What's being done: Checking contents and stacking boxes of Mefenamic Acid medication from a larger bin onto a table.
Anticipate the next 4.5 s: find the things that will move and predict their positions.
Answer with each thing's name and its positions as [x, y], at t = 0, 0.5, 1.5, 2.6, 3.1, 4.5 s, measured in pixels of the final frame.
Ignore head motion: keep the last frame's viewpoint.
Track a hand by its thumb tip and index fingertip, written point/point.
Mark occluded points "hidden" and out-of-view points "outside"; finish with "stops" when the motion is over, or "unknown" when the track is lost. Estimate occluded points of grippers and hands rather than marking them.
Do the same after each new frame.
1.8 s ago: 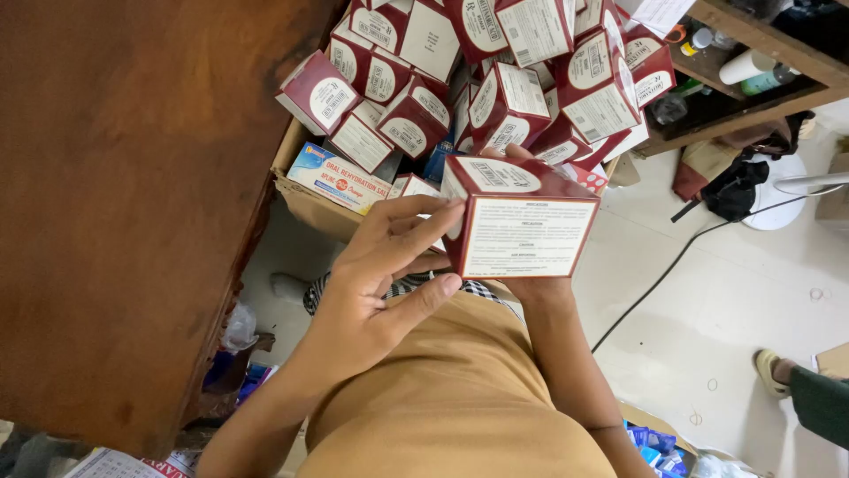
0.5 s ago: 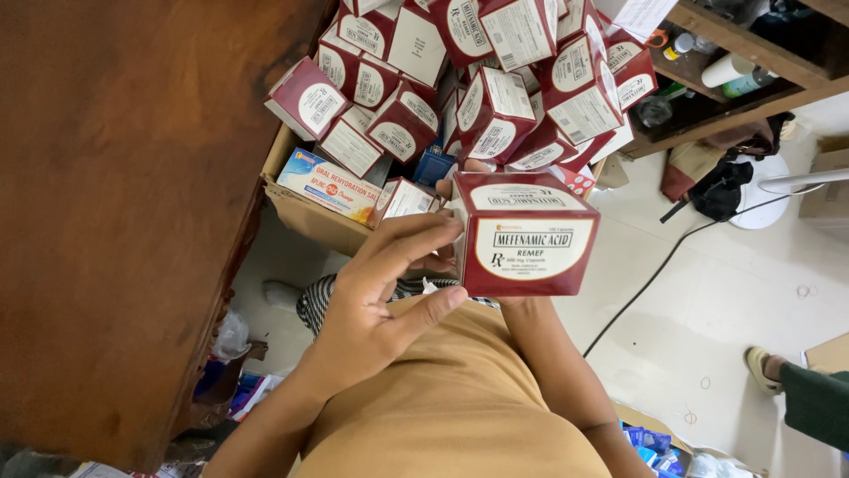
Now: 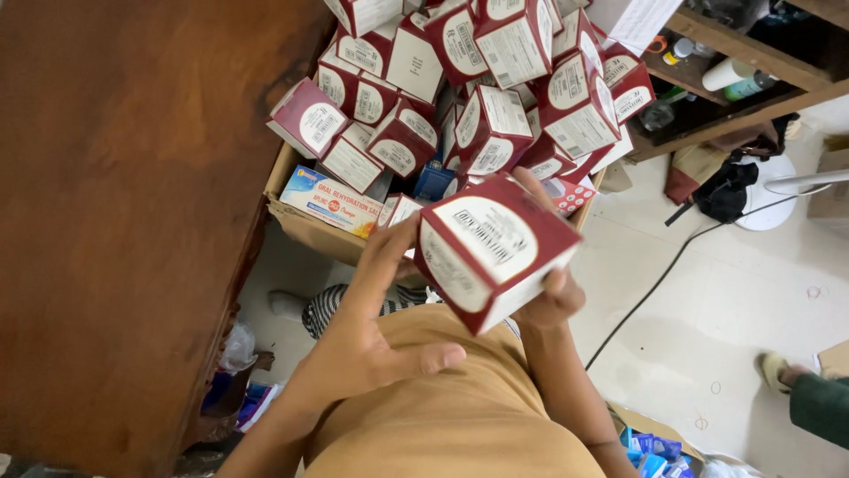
maroon and white Mefenamic Acid box: [495, 251] [438, 264] [399, 258] hidden outside outside
left hand: [459, 356]/[425, 216] [391, 297]/[415, 205] [404, 242]/[451, 193] [231, 238]/[230, 185] [20, 274]/[34, 239] outside
right hand: [555, 276]/[520, 174] [480, 352]/[542, 236] [475, 299]/[489, 240] [322, 237]/[322, 184] [117, 236]/[94, 181] [3, 203]/outside

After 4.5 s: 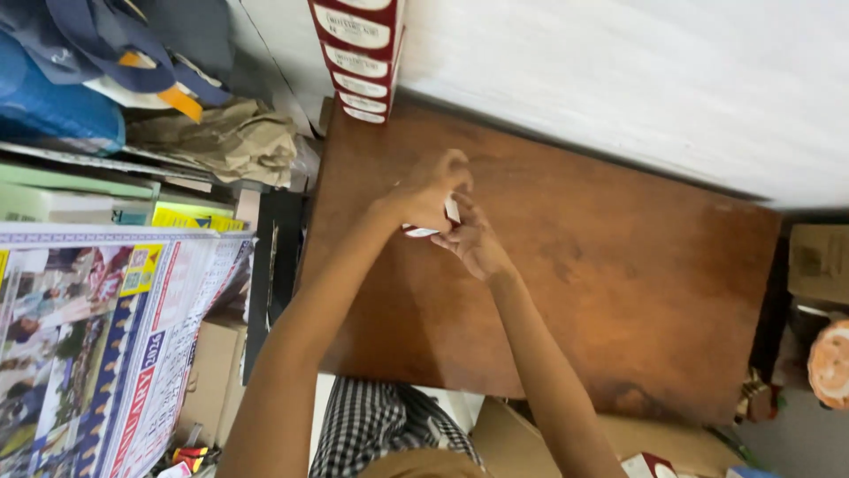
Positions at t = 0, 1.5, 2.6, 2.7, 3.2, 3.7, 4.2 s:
maroon and white Mefenamic Acid box: [435, 216] [424, 72] [402, 93] [402, 93] hidden hidden hidden
left hand: [450, 229]/[466, 191] [410, 113]/[410, 113] [502, 390]/[506, 382] [521, 426]/[526, 415] outside outside outside
right hand: [450, 233]/[452, 192] [453, 107]/[452, 103] [514, 401]/[514, 386] [535, 456]/[536, 436] outside outside outside

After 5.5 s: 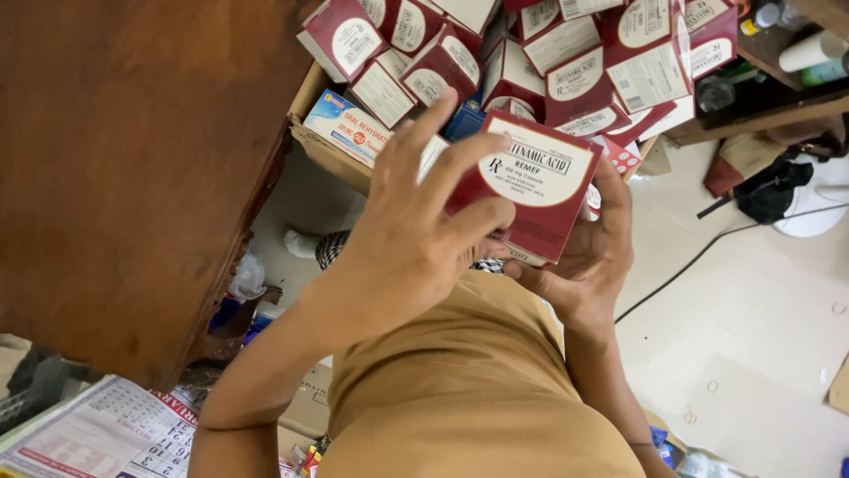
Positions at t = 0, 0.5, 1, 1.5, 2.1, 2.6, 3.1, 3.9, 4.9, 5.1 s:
maroon and white Mefenamic Acid box: [521, 189] [517, 204] [527, 210] [521, 203] [547, 197] [508, 218] [512, 229] [508, 278] [499, 267] [497, 266]
left hand: [506, 251]/[490, 223] [482, 237]/[504, 229] [504, 271]/[508, 248] [491, 230]/[478, 231] [483, 271]/[451, 238] [493, 292]/[493, 279] [491, 302]/[509, 306] [479, 334]/[518, 332] [478, 326]/[479, 318] [478, 327]/[479, 320]
right hand: [505, 267]/[595, 152] [506, 271]/[590, 165] [509, 281]/[595, 180] [511, 272]/[583, 171] [550, 270]/[605, 165] [518, 297]/[571, 172] [550, 281]/[587, 164] [545, 342]/[510, 240] [547, 298]/[532, 234] [541, 289]/[535, 231]

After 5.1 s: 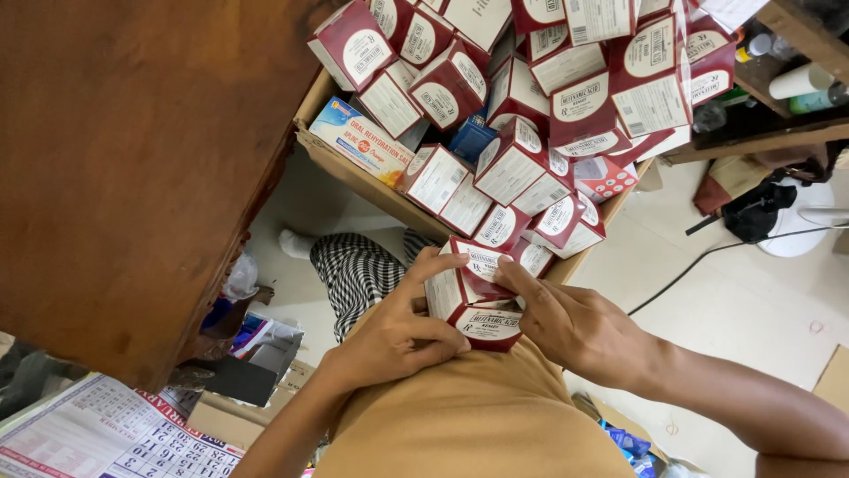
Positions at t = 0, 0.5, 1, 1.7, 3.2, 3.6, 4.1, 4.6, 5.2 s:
maroon and white Mefenamic Acid box: [478, 295] [479, 301] [489, 312] [492, 306] [494, 300] [490, 288] [484, 288] [470, 287] [429, 259]
blister pack of green and white capsules: hidden hidden hidden hidden [487, 340] [490, 318] [535, 255] [539, 233] [644, 229]
left hand: [462, 354]/[462, 347] [457, 361]/[468, 346] [463, 383]/[517, 323] [475, 340]/[463, 302] [472, 286]/[480, 241] [456, 260]/[467, 213] [429, 247]/[442, 197] [413, 248]/[425, 198] [360, 235]/[360, 188]
right hand: [521, 316]/[512, 261] [560, 223]/[558, 202] [514, 197]/[518, 198] [546, 180]/[588, 178] [522, 355]/[523, 338] [534, 319]/[537, 312] [589, 243]/[580, 238] [578, 286]/[598, 274] [648, 284]/[659, 263]

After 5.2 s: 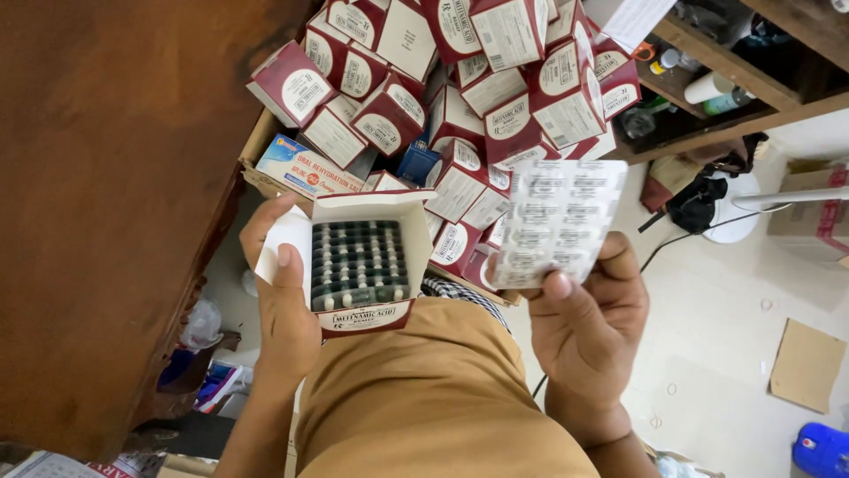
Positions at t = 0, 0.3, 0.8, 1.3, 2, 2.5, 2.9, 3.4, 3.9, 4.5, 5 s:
maroon and white Mefenamic Acid box: [361, 268] [369, 271] [383, 274] [394, 280] [402, 270] [425, 298] [426, 295] [431, 296] [431, 285] [439, 286] [463, 291]
blister pack of green and white capsules: [557, 223] [543, 257] [504, 258] [421, 248] [417, 278] [435, 299] [432, 313] [425, 330] hidden hidden hidden
left hand: [283, 248]/[288, 203] [299, 253]/[297, 213] [331, 258]/[329, 218] [355, 260]/[354, 213] [354, 260]/[352, 212] [383, 284]/[393, 240] [385, 283]/[396, 236] [390, 288]/[404, 240] [385, 265]/[405, 224] [380, 274]/[394, 235] [397, 274]/[388, 235]
right hand: [566, 275]/[574, 255] [554, 300]/[548, 219] [561, 324]/[540, 270] [434, 327]/[440, 250] [439, 291]/[438, 251] [459, 317]/[448, 277] [462, 323]/[444, 288] [460, 339]/[442, 313] [439, 348]/[440, 323] [515, 294]/[485, 291] [502, 323]/[513, 294]

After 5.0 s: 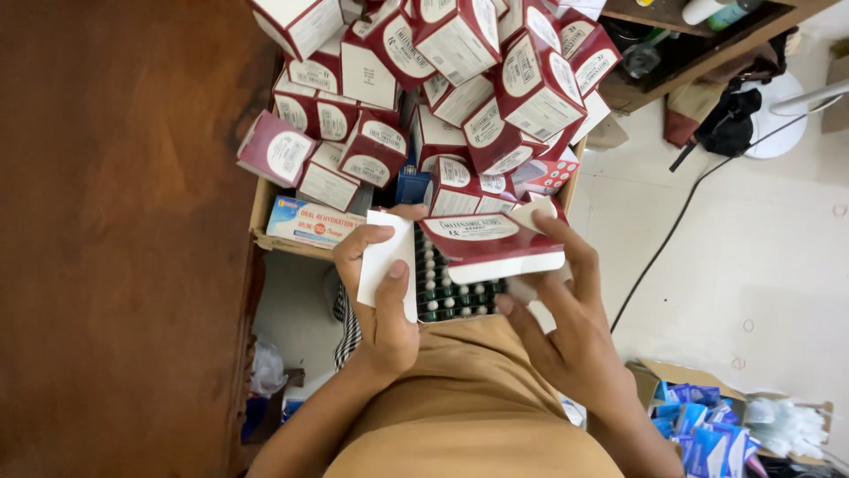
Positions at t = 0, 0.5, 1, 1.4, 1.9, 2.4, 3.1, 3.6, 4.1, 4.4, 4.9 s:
maroon and white Mefenamic Acid box: [460, 272] [472, 293] [468, 261] [474, 272] [476, 278] [477, 280] [480, 290] [477, 290] [478, 294] [477, 299] [468, 320]
left hand: [397, 266]/[382, 232] [420, 307]/[464, 274] [415, 283]/[449, 205] [419, 294]/[468, 208] [422, 302]/[475, 212] [425, 304]/[479, 218] [434, 311]/[490, 230] [435, 315]/[488, 229] [432, 325]/[487, 239] [435, 327]/[485, 242] [420, 334]/[470, 251]
right hand: [506, 298]/[510, 268] [549, 278]/[540, 251] [496, 349]/[510, 310] [502, 344]/[521, 320] [496, 333]/[521, 313] [480, 348]/[513, 299] [464, 355]/[502, 292] [474, 366]/[501, 284] [464, 366]/[495, 277] [460, 358]/[491, 269] [527, 386]/[505, 281]

